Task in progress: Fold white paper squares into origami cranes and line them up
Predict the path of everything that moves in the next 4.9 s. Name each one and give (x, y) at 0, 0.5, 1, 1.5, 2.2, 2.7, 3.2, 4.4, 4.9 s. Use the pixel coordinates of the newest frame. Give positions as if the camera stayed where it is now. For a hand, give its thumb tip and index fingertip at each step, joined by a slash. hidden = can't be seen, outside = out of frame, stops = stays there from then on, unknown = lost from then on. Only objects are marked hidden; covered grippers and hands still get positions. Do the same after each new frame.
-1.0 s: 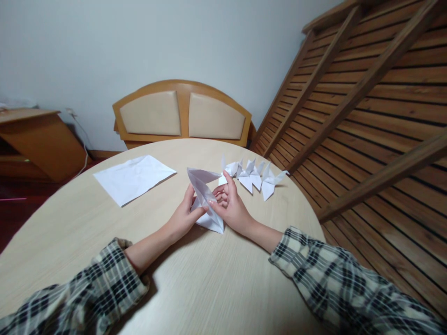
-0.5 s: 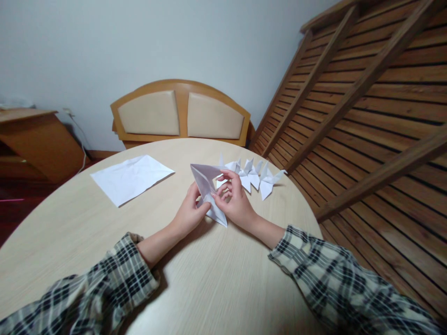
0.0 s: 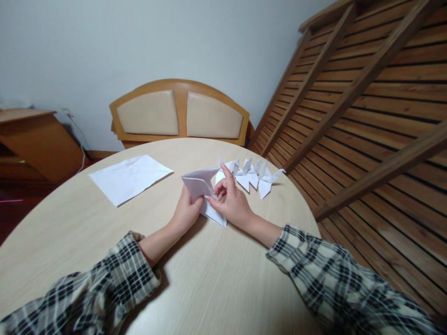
partly folded white origami paper: (205, 194) (213, 201) (208, 200) (206, 200) (208, 195) (210, 204) (205, 207) (206, 202) (207, 196)
left hand: (202, 197)/(200, 184) (201, 201)/(206, 181) (206, 192)/(205, 187) (198, 192)/(203, 189) (198, 195)/(204, 179) (197, 180)/(204, 186) (199, 186)/(200, 195) (201, 189)/(196, 199) (196, 185)/(195, 195)
right hand: (208, 198)/(221, 163) (224, 189)/(221, 183) (219, 198)/(212, 195) (220, 198)/(213, 195) (227, 193)/(215, 186) (220, 192)/(216, 190) (224, 195)/(211, 194) (213, 198)/(210, 197) (216, 194)/(213, 193)

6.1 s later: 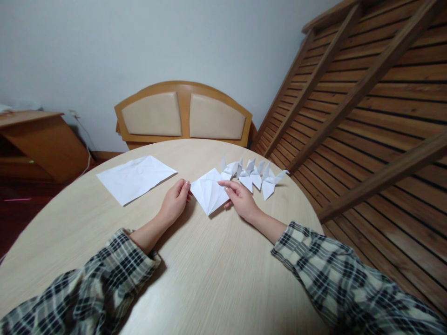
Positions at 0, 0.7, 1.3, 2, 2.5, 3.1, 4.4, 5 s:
partly folded white origami paper: (210, 192) (208, 188) (202, 200) (201, 202) (201, 201) (200, 202) (207, 212) (206, 212)
left hand: (191, 182)/(189, 194) (205, 196)/(197, 179) (190, 200)/(188, 184) (196, 215)/(193, 208) (195, 213)/(194, 209) (195, 211)/(193, 211) (201, 221)/(204, 208) (203, 222)/(206, 206)
right hand: (224, 189)/(218, 183) (223, 188)/(215, 182) (220, 199)/(212, 197) (220, 201)/(211, 201) (220, 205)/(210, 199) (218, 206)/(208, 203) (221, 204)/(215, 204) (221, 206)/(217, 209)

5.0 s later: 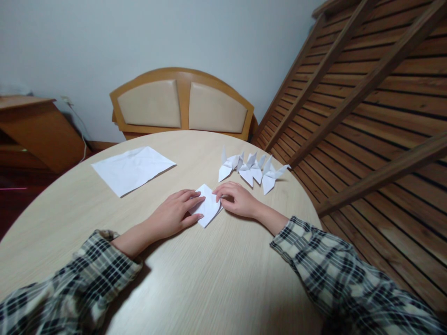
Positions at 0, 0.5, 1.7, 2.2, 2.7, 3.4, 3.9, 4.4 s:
left hand: (202, 215)/(205, 199) (201, 216)/(207, 203) (203, 217)/(203, 204) (203, 216)/(203, 206) (206, 215)/(206, 201) (207, 220)/(207, 200) (209, 228)/(207, 200) (188, 211)/(203, 205)
right hand: (221, 200)/(217, 203) (217, 199)/(213, 195) (212, 200)/(216, 202) (210, 203)/(216, 202) (208, 204)/(211, 198) (205, 212)/(208, 198) (206, 212)/(208, 197) (214, 204)/(206, 199)

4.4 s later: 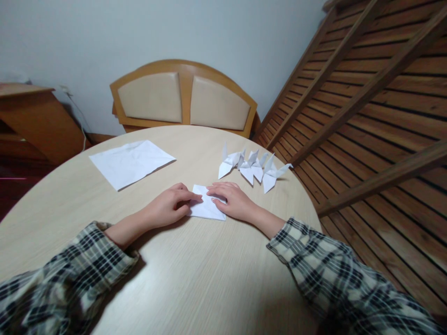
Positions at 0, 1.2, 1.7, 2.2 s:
left hand: (187, 206)/(202, 201) (195, 201)/(195, 204) (195, 198)/(191, 201) (194, 197)/(192, 197)
right hand: (214, 200)/(205, 195) (212, 202)/(205, 198) (206, 214)/(201, 201) (205, 212)/(200, 200)

